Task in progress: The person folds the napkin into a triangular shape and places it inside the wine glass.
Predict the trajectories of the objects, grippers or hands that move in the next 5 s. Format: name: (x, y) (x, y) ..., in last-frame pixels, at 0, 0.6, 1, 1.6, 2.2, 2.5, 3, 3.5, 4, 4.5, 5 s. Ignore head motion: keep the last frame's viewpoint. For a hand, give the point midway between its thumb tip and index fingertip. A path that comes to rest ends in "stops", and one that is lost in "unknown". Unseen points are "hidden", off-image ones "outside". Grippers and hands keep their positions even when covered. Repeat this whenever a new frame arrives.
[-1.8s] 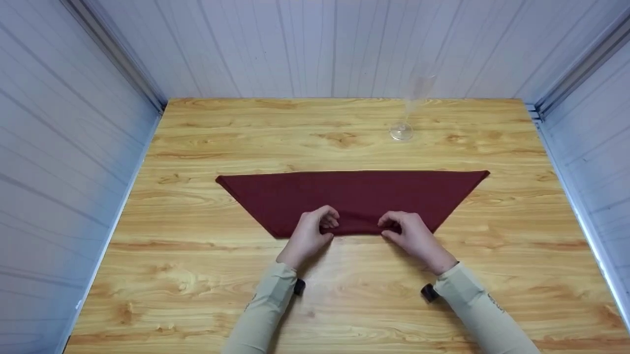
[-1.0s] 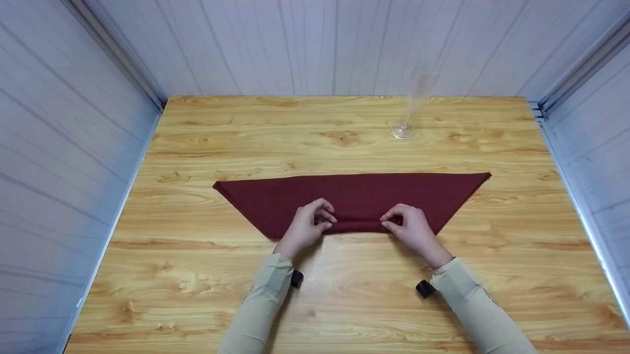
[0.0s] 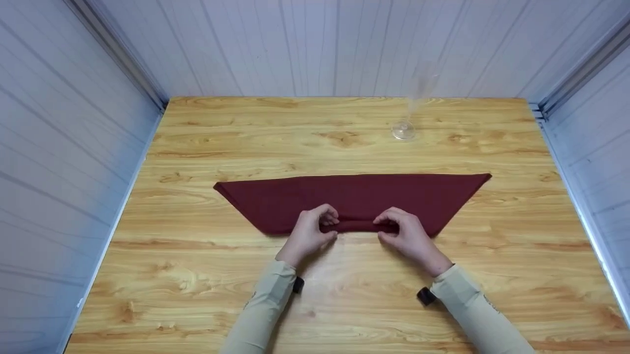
burgundy cloth napkin: (354, 203) (354, 202) (354, 211) (355, 209) (355, 209) (355, 208) (355, 208) (354, 216) stops

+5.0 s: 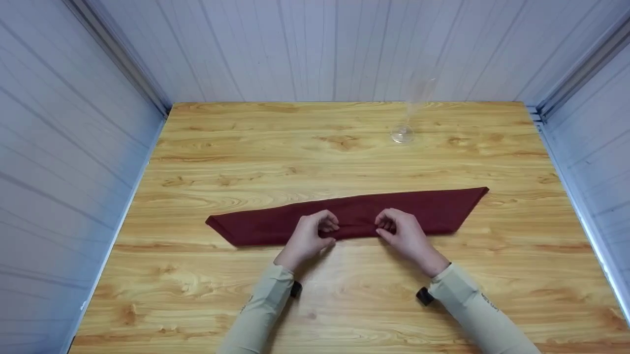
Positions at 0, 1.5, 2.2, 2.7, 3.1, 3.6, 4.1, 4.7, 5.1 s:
left hand: (333, 231) (332, 221) (331, 215) (334, 221) (332, 223) (331, 220) (334, 224) (333, 217) (328, 212)
right hand: (373, 226) (375, 224) (375, 218) (374, 222) (375, 223) (371, 228) (371, 222) (371, 215) (372, 210)

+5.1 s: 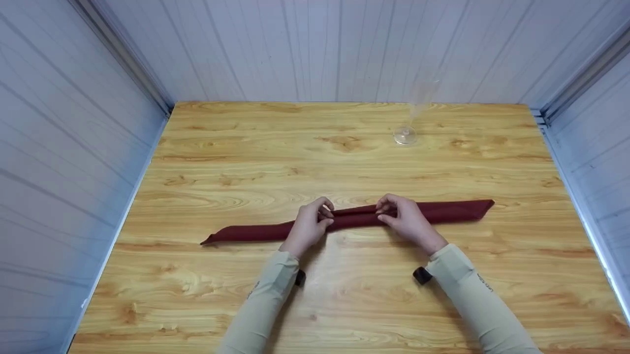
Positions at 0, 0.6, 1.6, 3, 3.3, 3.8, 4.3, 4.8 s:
left hand: (330, 214) (330, 213) (331, 205) (344, 208) (346, 205) (347, 194) (352, 206) (352, 208)
right hand: (374, 211) (377, 218) (374, 200) (371, 199) (369, 205) (374, 201) stops

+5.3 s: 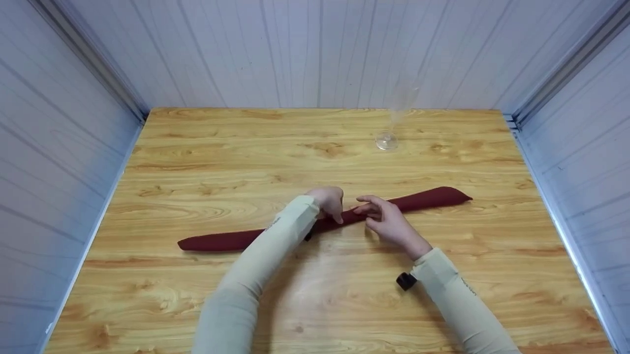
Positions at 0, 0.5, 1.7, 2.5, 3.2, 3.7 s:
burgundy cloth napkin: (348, 216) (347, 218) (349, 213) (360, 200) (364, 196) (370, 195)
left hand: (336, 215) (337, 219) (350, 211) (364, 193) (371, 184) (377, 158)
right hand: (360, 208) (360, 209) (368, 208) (382, 178) (387, 148) (383, 145)

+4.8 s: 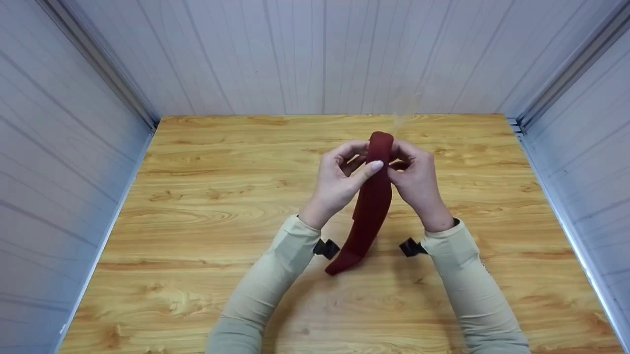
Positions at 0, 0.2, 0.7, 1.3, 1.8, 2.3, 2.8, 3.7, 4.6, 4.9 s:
left hand: (375, 153) (373, 152) (363, 145) (369, 138) (371, 142) (357, 148) (347, 134) (356, 158) (366, 159) (363, 153)
right hand: (372, 154) (370, 155) (382, 162) (364, 161) (364, 156) (361, 161) (360, 170) (363, 167) (368, 163) (376, 163)

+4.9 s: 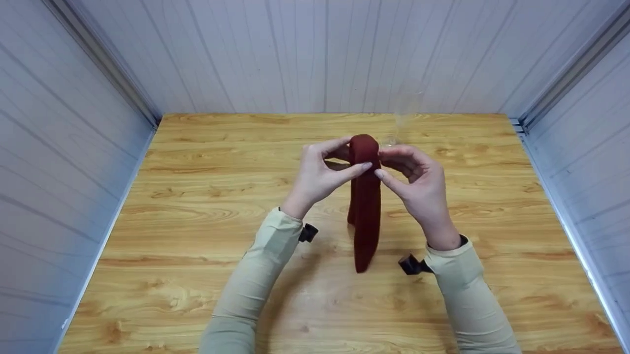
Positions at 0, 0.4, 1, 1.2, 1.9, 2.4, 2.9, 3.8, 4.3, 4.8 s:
burgundy cloth napkin: (366, 199) (365, 198) (364, 204) (363, 206) (362, 205) (362, 207) (360, 191) (354, 184) (343, 184) (348, 177)
left hand: (364, 152) (364, 150) (367, 153) (368, 156) (362, 153) (364, 155) (361, 138) (354, 138) (340, 137) (349, 136)
right hand: (377, 162) (368, 173) (362, 172) (362, 172) (362, 172) (361, 170) (360, 169) (353, 186) (366, 195) (359, 198)

